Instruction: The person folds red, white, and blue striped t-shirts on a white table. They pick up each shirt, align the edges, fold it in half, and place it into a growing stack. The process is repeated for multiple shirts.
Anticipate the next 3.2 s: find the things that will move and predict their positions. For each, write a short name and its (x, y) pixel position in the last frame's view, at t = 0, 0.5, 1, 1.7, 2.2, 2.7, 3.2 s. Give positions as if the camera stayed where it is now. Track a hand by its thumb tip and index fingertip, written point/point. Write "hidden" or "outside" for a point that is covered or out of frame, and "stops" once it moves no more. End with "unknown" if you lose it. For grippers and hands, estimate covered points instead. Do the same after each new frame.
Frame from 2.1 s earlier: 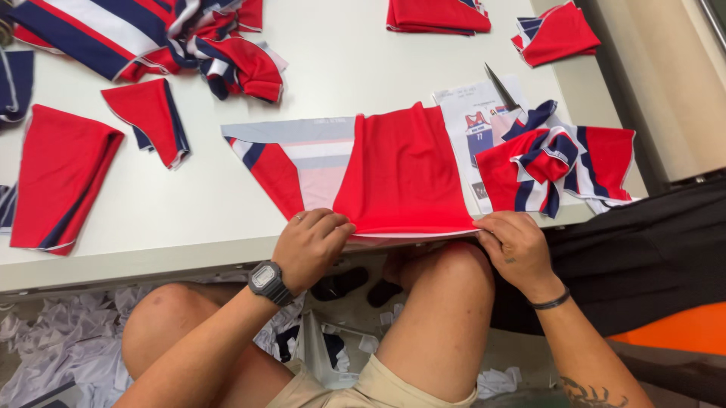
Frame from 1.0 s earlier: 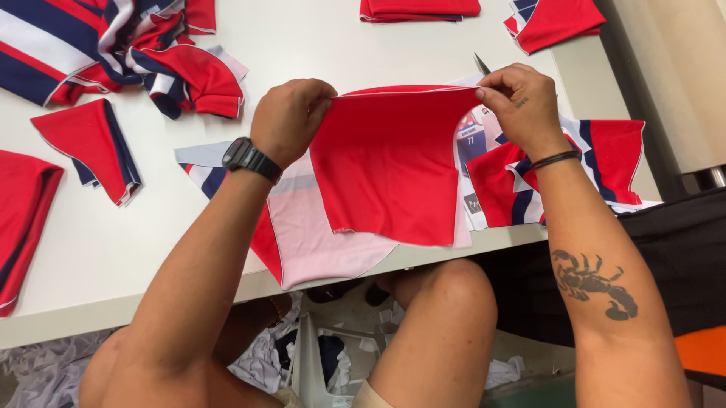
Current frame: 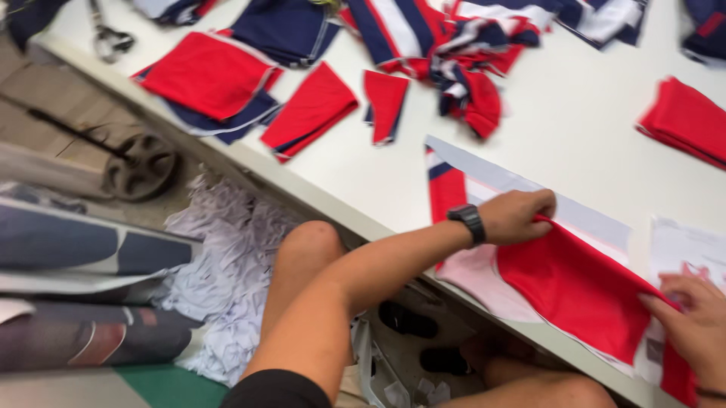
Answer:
plain red fabric panel: (579, 289) (592, 271) (432, 211) (354, 240) (415, 265) (444, 281) (436, 312)
left hand: (547, 224)/(545, 213) (544, 209)/(540, 204) (358, 181)/(362, 189) (300, 233)/(305, 232) (398, 255)/(403, 248) (443, 296)/(442, 269) (409, 289)/(426, 275)
right hand: (643, 297)/(660, 297) (676, 271)/(676, 276) (501, 184)/(499, 184) (404, 231)/(406, 225) (424, 261)/(425, 252) (459, 283)/(451, 269) (466, 316)/(466, 282)

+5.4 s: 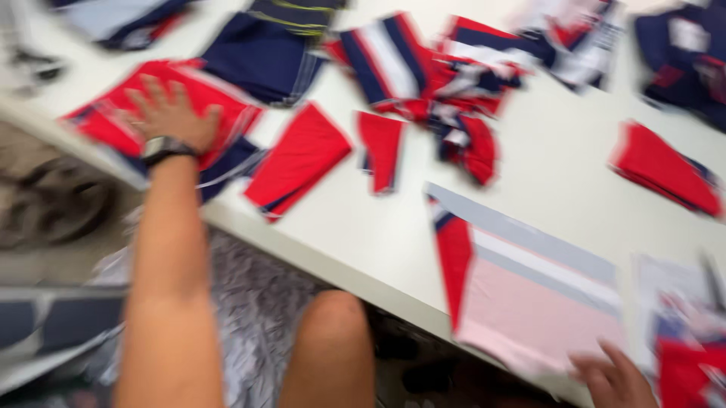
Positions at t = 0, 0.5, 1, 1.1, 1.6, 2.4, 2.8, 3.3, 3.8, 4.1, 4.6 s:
plain red fabric panel: (170, 113) (237, 136) stops
striped medium sleeve panel: (471, 147) (518, 147) outside outside outside outside outside outside outside outside outside
striped XL sleeve panel: hidden hidden hidden hidden (473, 147) (473, 147) (473, 147) (473, 147) (473, 147) (473, 147) (574, 173)
left hand: (224, 104)/(179, 70) (503, 181)/(506, 166) outside outside outside outside outside/(670, 404) outside (617, 356)/(639, 334) (496, 208)/(493, 202) (610, 137)/(579, 147)
right hand: (588, 369)/(588, 345) (660, 301)/(651, 293) (691, 329)/(702, 311) (673, 355)/(692, 322) outside/(663, 375) outside outside outside outside (725, 393)/outside (725, 376)/outside

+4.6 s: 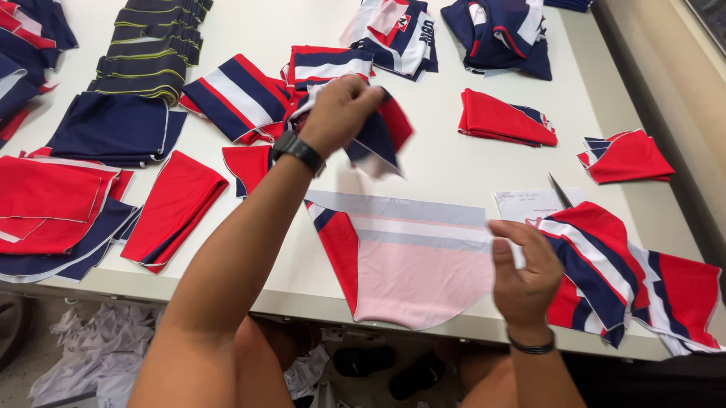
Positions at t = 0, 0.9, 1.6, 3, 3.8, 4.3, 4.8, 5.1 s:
striped XL sleeve panel: (372, 130) (512, 284) (454, 325) (439, 304) (417, 310) (318, 325) (301, 336) (327, 356)
left hand: (375, 94)/(364, 109) (533, 331)/(512, 260) (412, 293)/(416, 254) (383, 257)/(389, 253) (351, 271)/(351, 263) (333, 286)/(329, 279) (280, 315)/(279, 309) (344, 301)/(336, 331)
right hand: (493, 233)/(495, 223) (528, 279)/(511, 262) (566, 283)/(573, 273) (561, 276)/(562, 270) (528, 320)/(523, 318) (480, 324)/(478, 319) (451, 321)/(451, 315) (378, 360)/(382, 334)

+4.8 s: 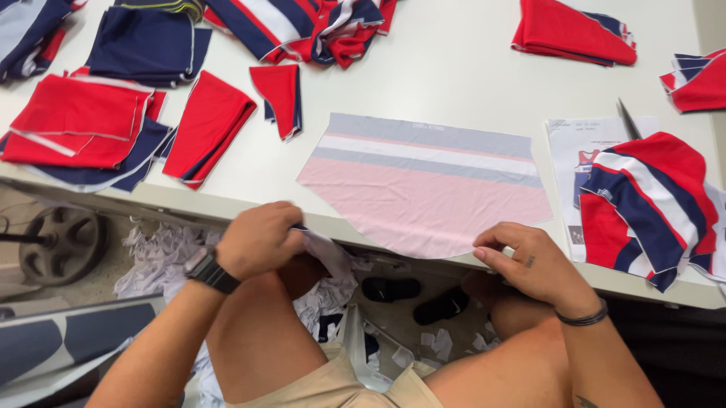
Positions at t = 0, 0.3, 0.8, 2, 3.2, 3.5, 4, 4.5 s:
striped XL sleeve panel: (425, 181) (425, 181) (425, 181) (425, 181) (425, 181) (425, 181) (428, 167) (430, 153)
striped XL sleeve panel: (323, 252) (346, 271) (387, 243) (474, 238) (430, 209) (428, 182) (427, 182) (421, 183)
left hand: (302, 230)/(302, 225) (365, 220)/(356, 249) (379, 223)/(394, 239) (416, 274)/(416, 263) (333, 172)/(331, 173) (339, 121)/(334, 117) (337, 116)/(330, 106) (341, 114)/(338, 110)
right hand: (477, 251)/(478, 246) (394, 277)/(401, 254) (371, 279)/(378, 260) (564, 162)/(569, 166) (549, 187)/(548, 185) (537, 147)/(542, 144) (522, 145)/(527, 133) (529, 147)/(536, 138)

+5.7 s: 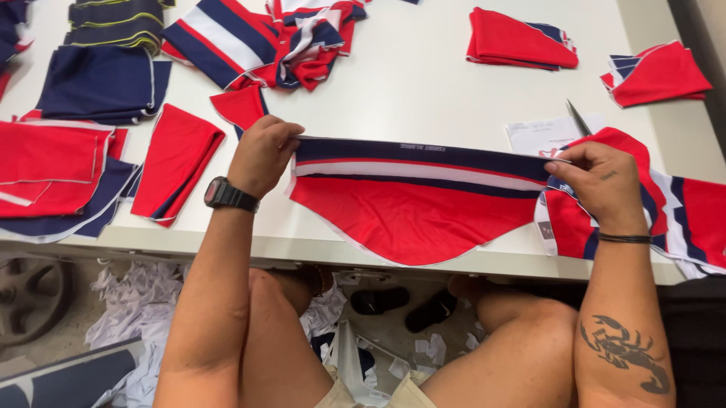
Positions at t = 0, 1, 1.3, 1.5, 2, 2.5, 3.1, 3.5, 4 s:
striped XL sleeve panel: (414, 195) (427, 185) (429, 185) (427, 179) (454, 158) (416, 149) (399, 158) (400, 172) (405, 179)
striped XL sleeve panel: (414, 195) (407, 188) (407, 188) (404, 182) (428, 171) (407, 171) (402, 177) (400, 180) (398, 183)
left hand: (296, 141)/(300, 130) (276, 135)/(282, 130) (285, 137)/(281, 125) (275, 127)/(268, 105) (264, 122)/(263, 108) (298, 105)/(297, 97) (294, 153)/(295, 147) (296, 196)/(299, 192) (296, 167)/(280, 150)
right hand: (549, 165)/(556, 161) (557, 171)/(564, 164) (559, 172)/(565, 168) (563, 175)/(569, 170) (623, 158)/(635, 155) (539, 119)/(543, 118) (519, 151)/(522, 148) (507, 196)/(508, 186) (495, 224)/(496, 193)

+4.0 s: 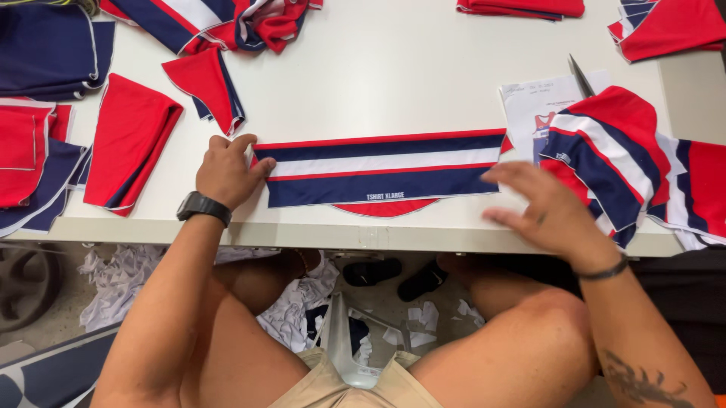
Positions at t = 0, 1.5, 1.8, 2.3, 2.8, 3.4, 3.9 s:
striped XL sleeve panel: (383, 172) (458, 189) (385, 177) (372, 175) (288, 174) (73, 157) (80, 153)
striped XL sleeve panel: (383, 172) (458, 189) (385, 177) (372, 175) (288, 174) (73, 157) (80, 153)
left hand: (270, 161)/(252, 143) (409, 175)/(393, 162) (346, 165)/(334, 148) (334, 161)/(315, 158) (255, 178)/(248, 151) (84, 191)/(61, 180) (118, 190)/(97, 181)
right hand: (485, 219)/(486, 184) (432, 291)/(416, 251) (429, 258)/(418, 228) (413, 162)/(410, 140) (365, 136)/(363, 122) (159, 94)/(131, 37) (359, 223)/(353, 178)

